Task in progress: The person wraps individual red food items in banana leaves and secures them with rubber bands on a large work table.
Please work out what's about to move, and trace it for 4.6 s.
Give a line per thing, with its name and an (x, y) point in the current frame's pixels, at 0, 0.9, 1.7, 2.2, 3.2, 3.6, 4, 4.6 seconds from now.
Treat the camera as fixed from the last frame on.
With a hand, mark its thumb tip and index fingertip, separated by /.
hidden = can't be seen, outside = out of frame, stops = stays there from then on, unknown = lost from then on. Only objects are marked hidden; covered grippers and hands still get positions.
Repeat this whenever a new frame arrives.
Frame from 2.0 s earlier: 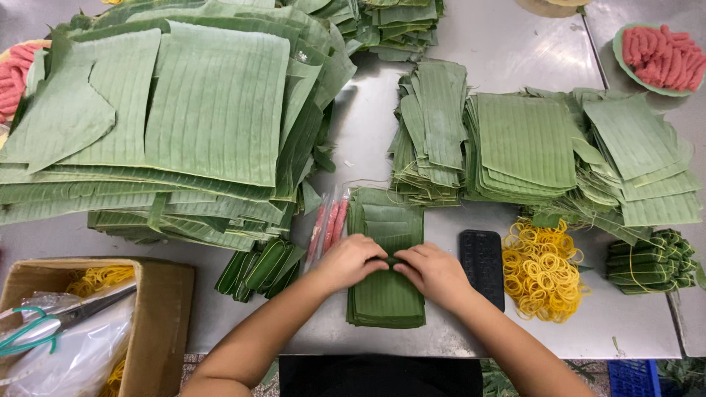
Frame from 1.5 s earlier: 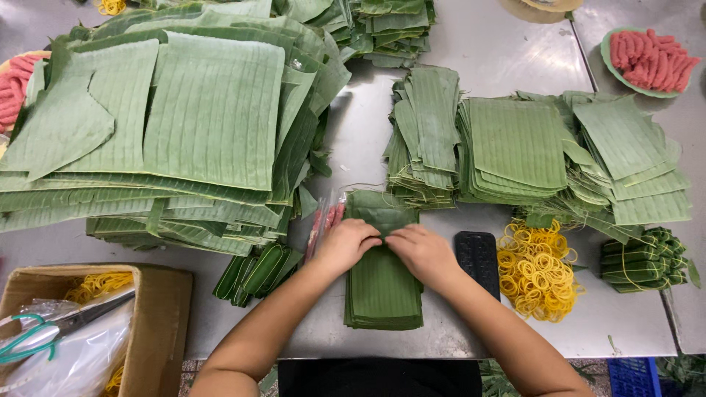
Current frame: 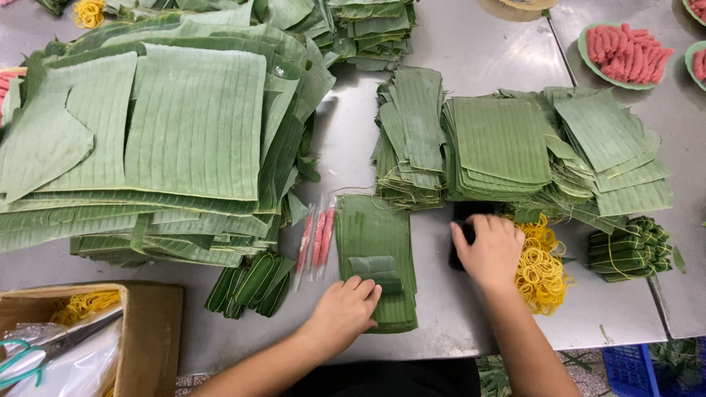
banana leaf roll: (376, 282) (375, 267) (375, 260) (373, 245) (378, 260) (398, 277) (381, 290) (387, 296)
left hand: (371, 328)/(377, 289) (372, 267)/(366, 263) (373, 271)/(373, 258) (370, 251)/(369, 236) (388, 266)/(388, 247) (384, 311)/(392, 236) (386, 296)/(390, 257) (391, 312)/(405, 271)
right hand: (454, 227)/(471, 222) (383, 293)/(379, 272) (381, 272)/(382, 254) (385, 251)/(381, 234) (393, 286)/(393, 244) (396, 306)/(398, 249) (388, 306)/(382, 273) (391, 315)/(389, 294)

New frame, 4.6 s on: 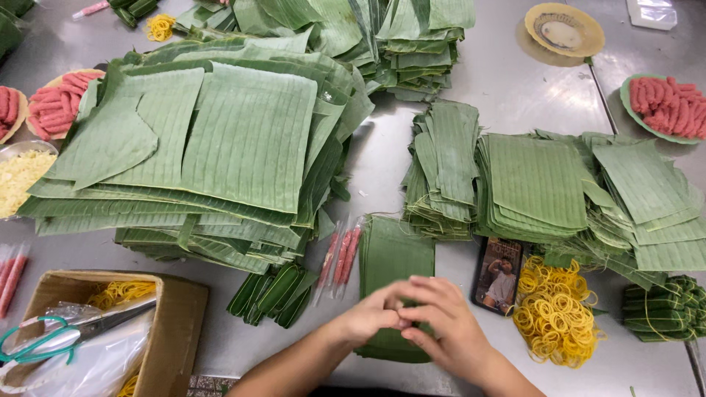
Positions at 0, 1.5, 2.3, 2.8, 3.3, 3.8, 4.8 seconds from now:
banana leaf roll: (406, 309) (424, 332) (424, 331) (391, 277) (368, 268) (408, 290) (279, 287)
yellow rubber band: hidden (581, 295) (452, 300) (399, 299) (398, 302) (406, 290) hidden
left hand: (410, 325)/(425, 287) (418, 370)/(427, 299) (414, 366)/(427, 292) (399, 310)/(386, 246) (379, 288)/(358, 245) (414, 325)/(403, 254) (272, 302)/(273, 270)
right hand: (409, 327)/(409, 306) (587, 295)/(595, 293) (459, 311)/(455, 300) (408, 326)/(410, 329) (454, 342)/(413, 341) (411, 323)/(399, 298) (448, 173)/(450, 165)

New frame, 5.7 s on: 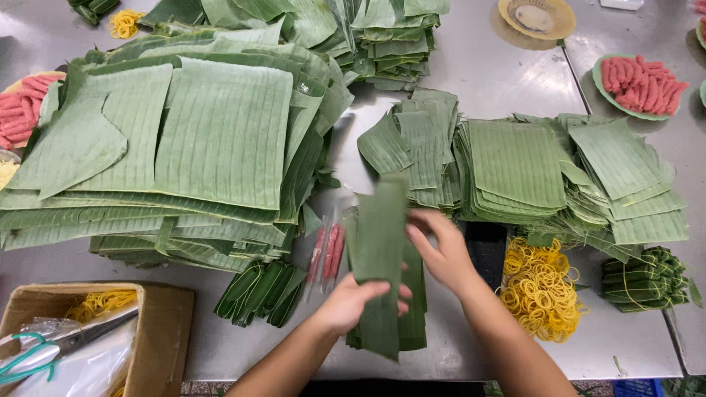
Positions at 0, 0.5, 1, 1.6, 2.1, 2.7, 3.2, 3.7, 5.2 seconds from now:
narrow banana leaf strip: (382, 265) (362, 271) (369, 270) (387, 289) (396, 324) (388, 325) (391, 329) (386, 348) (382, 279)
banana leaf piece: (385, 147) (383, 146) (382, 137) (384, 237) (399, 309) (386, 313) (400, 319) (390, 340) (381, 283)
plastic-wrapped red meat stick: (317, 255) (317, 255) (317, 255) (317, 255) (317, 255) (317, 255) (317, 255) (317, 255) (380, 291)
left hand: (383, 282)/(398, 266) (355, 246)/(370, 242) (367, 255)/(380, 246) (389, 275)/(406, 262) (398, 286)/(410, 284) (376, 279)/(393, 280) (402, 309)/(405, 307) (399, 331)/(401, 326) (355, 284)/(366, 296)
right hand: (413, 232)/(411, 216) (387, 177)/(386, 172) (389, 154)/(390, 154) (409, 228)/(412, 219) (424, 323)/(409, 302) (396, 309)/(383, 294) (407, 270)/(403, 276) (395, 305)/(413, 301) (412, 298)/(408, 313)

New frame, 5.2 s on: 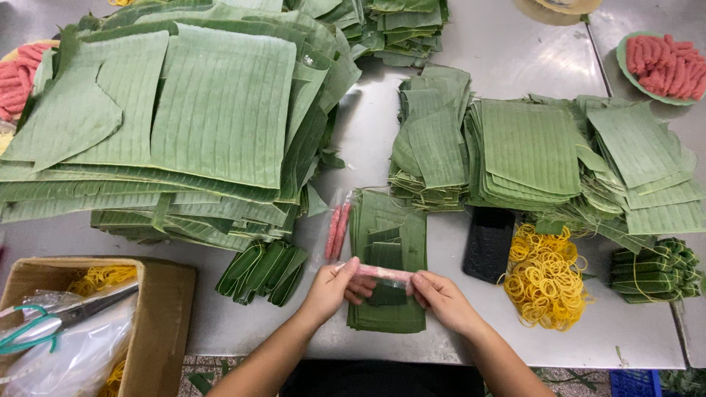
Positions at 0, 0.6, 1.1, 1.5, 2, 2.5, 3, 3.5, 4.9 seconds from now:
narrow banana leaf strip: (386, 260) (387, 270) (386, 262) (388, 253) (386, 244) (385, 281) (385, 279) hidden hidden
banana leaf wrapper: (387, 262) (387, 262) (387, 262) (387, 262) (387, 262) (387, 262) (407, 271) (394, 281) (392, 244)
left hand: (358, 264)/(369, 277) (380, 309)/(384, 283) (381, 291)/(381, 276) (380, 276)/(381, 261) (376, 312)/(378, 299) (368, 328)/(370, 316) (372, 324)/(376, 305) (385, 286)/(386, 278) (384, 244)/(383, 215)
right hand: (415, 280)/(411, 296) (399, 308)/(396, 279) (394, 288)/(394, 272) (391, 278)/(390, 260) (393, 258)/(392, 240) (391, 302)/(388, 276) (397, 318)/(389, 275) (399, 294)/(394, 275) (396, 245)/(394, 223)

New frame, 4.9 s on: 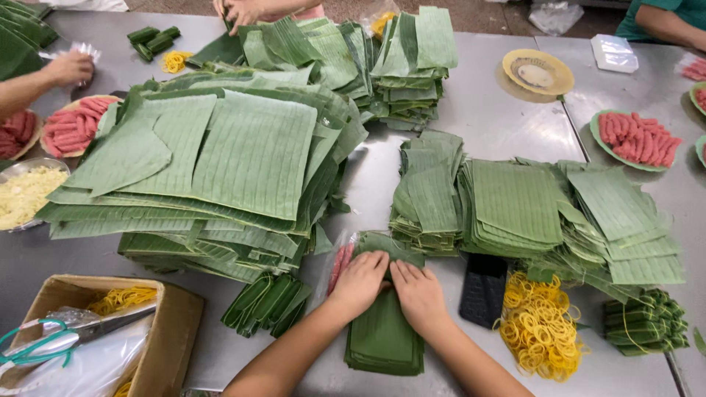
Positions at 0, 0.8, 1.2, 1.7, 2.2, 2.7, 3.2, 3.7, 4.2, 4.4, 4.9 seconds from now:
banana leaf wrapper: (389, 268) (386, 288) (406, 303) (406, 317) (406, 335) (427, 332) (428, 335) (435, 329) (394, 292) (403, 308) (403, 321)
yellow rubber band: hidden hidden hidden hidden hidden hidden (541, 313) (492, 314) (405, 326) (399, 309) (422, 304)
left hand: (384, 285)/(384, 257) (401, 288)/(404, 275) (406, 315)/(418, 279) (408, 319)/(408, 283) (404, 326)/(428, 334) (417, 356)/(433, 305) (429, 374)/(422, 304) (432, 365)/(436, 298) (402, 323)/(385, 261) (398, 340)/(409, 284) (419, 337)/(398, 295)
right hand: (396, 285)/(394, 264) (408, 302)/(410, 269) (404, 336)/(409, 281) (409, 332)/(407, 294) (405, 332)/(405, 316) (442, 315)/(434, 312) (538, 308)/(552, 307) (507, 318)/(505, 310) (417, 357)/(416, 354) (404, 345)/(410, 345) (419, 310)/(413, 280)

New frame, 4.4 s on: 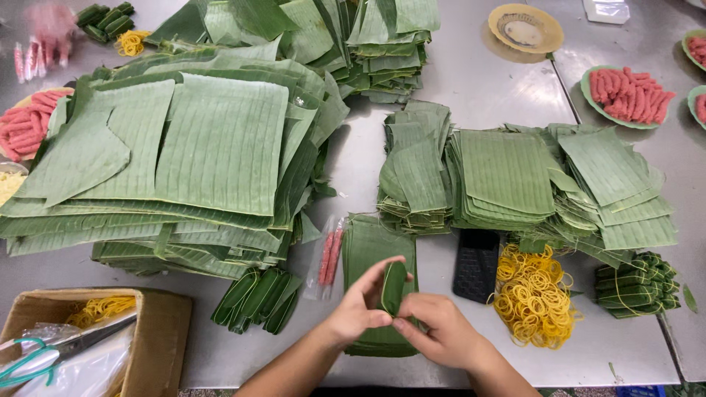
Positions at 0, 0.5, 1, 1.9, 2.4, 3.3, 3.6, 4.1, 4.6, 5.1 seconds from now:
banana leaf wrapper: (393, 289) (392, 303) (393, 300) (246, 283) (223, 295) stops
yellow rubber band: (389, 289) (413, 281) (398, 302) hidden hidden hidden hidden hidden hidden hidden
banana leaf strips: (419, 175) (419, 175) (419, 175) (417, 161) (403, 167) (376, 211) (377, 211) (387, 303) (379, 338) (383, 262)
left hand: (389, 321)/(399, 262) (410, 315)/(386, 276) (403, 339)/(404, 265) (251, 289)/(236, 270) (358, 272)/(365, 257) (365, 199)/(393, 200) (373, 242)/(394, 237) (393, 281)/(407, 276) (400, 316)/(406, 301) (329, 256)/(324, 252)
right hand: (396, 324)/(402, 323) (410, 287)/(404, 256) (407, 298)/(393, 276) (427, 187)/(432, 188) (394, 201)/(406, 186) (381, 256)/(389, 246) (378, 276)/(379, 241) (402, 283)/(397, 264) (383, 302)/(401, 295) (393, 291)/(377, 272)

